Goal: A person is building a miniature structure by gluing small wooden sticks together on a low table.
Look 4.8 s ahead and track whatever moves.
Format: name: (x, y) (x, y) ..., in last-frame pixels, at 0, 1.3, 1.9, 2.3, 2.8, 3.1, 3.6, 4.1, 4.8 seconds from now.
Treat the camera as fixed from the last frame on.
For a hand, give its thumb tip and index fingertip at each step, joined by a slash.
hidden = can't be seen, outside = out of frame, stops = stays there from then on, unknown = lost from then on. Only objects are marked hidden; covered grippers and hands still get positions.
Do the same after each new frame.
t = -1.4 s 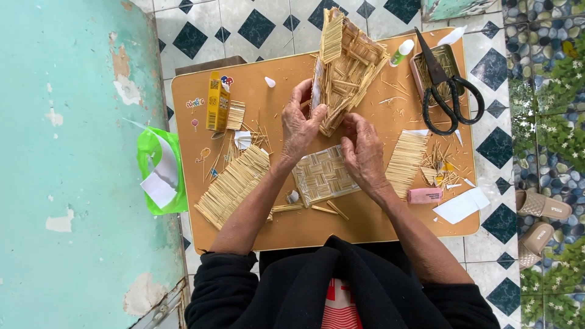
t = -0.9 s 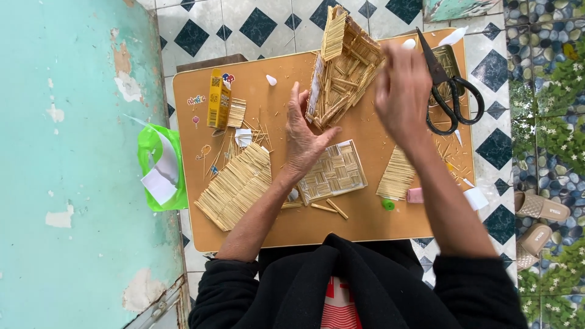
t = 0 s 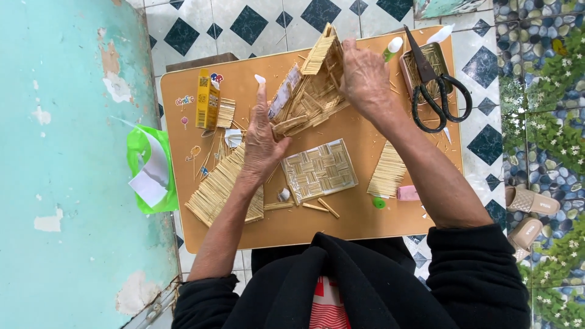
miniature wooden stick house: (314, 87) (314, 107) (311, 98) (310, 97) (310, 99) (309, 102) (309, 105) (309, 109) (307, 111)
left hand: (284, 137)/(261, 88) (271, 138)/(261, 75) (270, 133)/(258, 78) (269, 130)/(258, 78) (268, 132)/(260, 83) (286, 148)/(252, 88) (297, 105)/(298, 67) (291, 97)/(299, 60) (302, 81)/(298, 76)
right hand: (356, 66)/(353, 54) (353, 110)/(360, 76) (349, 97)/(354, 63) (350, 95)/(354, 61) (348, 96)/(353, 65) (352, 80)/(348, 66) (325, 80)/(321, 71) (318, 73)/(319, 70) (312, 64)/(313, 67)

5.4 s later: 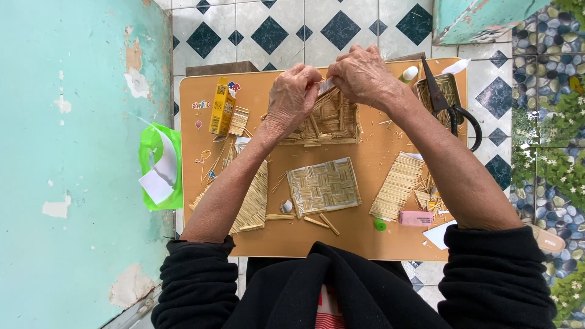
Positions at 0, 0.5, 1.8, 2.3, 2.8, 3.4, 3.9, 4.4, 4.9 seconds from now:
miniature wooden stick house: (324, 115) (323, 114) (322, 109) (315, 111) (307, 112) (306, 115) (305, 116) (307, 122) (307, 122)
narrow strip of wooden sticks: (316, 222) (316, 222) (316, 222) (316, 222) (316, 222) (313, 220) (312, 226) (318, 172) (327, 82)
left hand: (316, 84)/(317, 84) (316, 81)/(317, 80) (310, 73)/(317, 76) (276, 101)/(284, 101) (301, 205)/(305, 205) (310, 217)/(311, 215) (308, 220)/(308, 224) (293, 166)/(290, 164) (329, 90)/(323, 77)
right hand: (333, 78)/(335, 81) (336, 78)/(338, 78) (354, 68)/(341, 56) (347, 65)/(334, 54) (348, 63)/(331, 53) (346, 66)/(331, 52) (346, 66)/(331, 54) (355, 58)/(333, 51) (325, 93)/(327, 76)

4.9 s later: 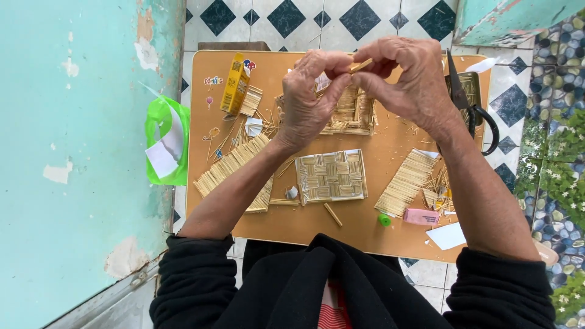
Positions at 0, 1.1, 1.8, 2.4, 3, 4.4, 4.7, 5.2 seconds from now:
left hand: (355, 78)/(352, 63) (343, 79)/(341, 78) (345, 76)/(345, 79) stops
right hand: (351, 80)/(355, 62) (368, 55)/(368, 52) (372, 57)/(366, 59) (357, 78)/(357, 81) (357, 78)/(359, 83) (353, 79)/(353, 79) (350, 78)/(357, 76) (357, 73)/(359, 73)

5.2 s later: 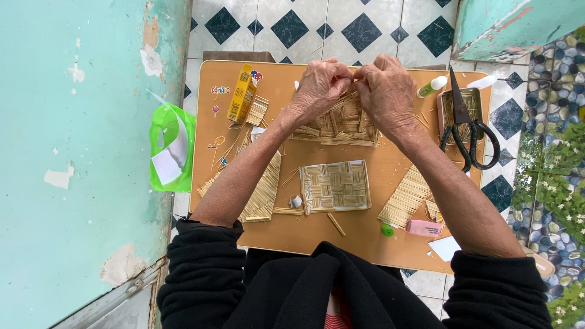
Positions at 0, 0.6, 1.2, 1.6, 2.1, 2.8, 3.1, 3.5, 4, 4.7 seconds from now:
narrow strip of wooden sticks: hidden hidden hidden (356, 79) (362, 86) hidden hidden hidden hidden (369, 85)
right hand: (359, 79)/(362, 79) (356, 75)/(357, 74) (352, 76)/(355, 74) (363, 66)/(360, 69) (373, 77)/(361, 72) (376, 75)/(380, 71) (378, 74)/(381, 71) (380, 79)/(381, 69) (379, 82)/(382, 70) (390, 77)/(393, 77)

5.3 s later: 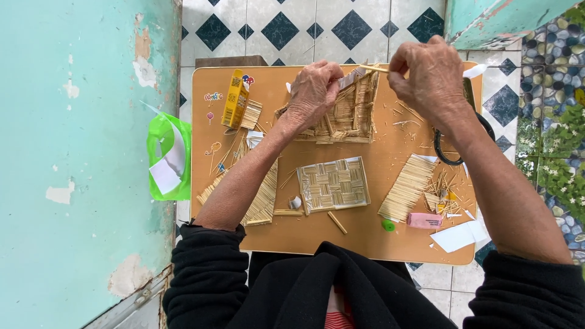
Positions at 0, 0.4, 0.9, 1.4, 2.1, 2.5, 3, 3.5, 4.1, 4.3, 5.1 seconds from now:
miniature wooden stick house: (337, 111) (335, 112) (336, 112) (334, 113) (334, 113) (332, 112) (332, 112) (333, 109) (334, 97) stops
narrow strip of wooden sticks: (374, 69) (370, 63) (373, 64) (380, 66) (381, 68) (386, 69) (391, 70) (398, 72) (403, 66) (418, 63) (440, 67)
left hand: (338, 79)/(339, 84) (337, 79)/(339, 81) (339, 79)/(341, 80) (344, 74)/(342, 79) (345, 73)/(348, 75) (351, 69)/(352, 71) (356, 68)/(354, 69) (354, 60)/(352, 63) (396, 62)/(397, 61) (416, 64)/(416, 60) (423, 91)/(403, 53)
right hand: (396, 71)/(400, 71) (387, 61)/(391, 59) (391, 64)/(397, 63) (397, 69)/(402, 72) (398, 73)/(403, 74) (403, 75)/(407, 75) (409, 77)/(412, 77) (415, 79)/(420, 80) (414, 63)/(414, 63) (428, 65)/(426, 60) (453, 69)/(453, 70)

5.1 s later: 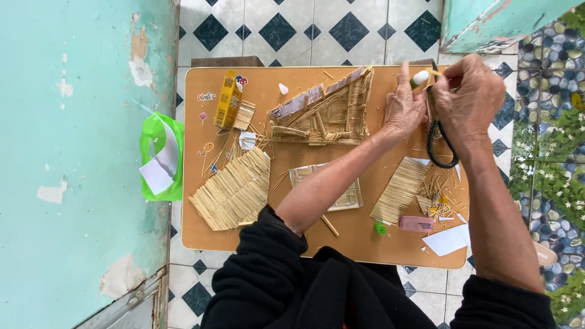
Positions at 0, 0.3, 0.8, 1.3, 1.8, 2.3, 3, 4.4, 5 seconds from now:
narrow strip of wooden sticks: (437, 73) (432, 75) (473, 76) (395, 149) (373, 166) (367, 176) (369, 181) (360, 180) (361, 184)
green and white glue stick: (418, 80) (422, 81) (425, 118) (348, 160) (341, 174) (336, 175) (337, 180) stops
left hand: (420, 96)/(400, 57) (421, 87)/(421, 70) (432, 130)/(418, 128) (360, 176)/(356, 150) (353, 189)/(347, 168) (339, 179)/(335, 160) (338, 183)/(334, 164) (336, 184)/(329, 168) (338, 185)/(330, 170)
right hand: (449, 75)/(450, 77) (442, 81)/(445, 82) (501, 77)/(505, 65) (410, 158)/(422, 148) (387, 172)/(395, 166) (380, 178)/(387, 173) (379, 186)/(387, 179) (375, 179)/(375, 179) (377, 179)/(375, 182)

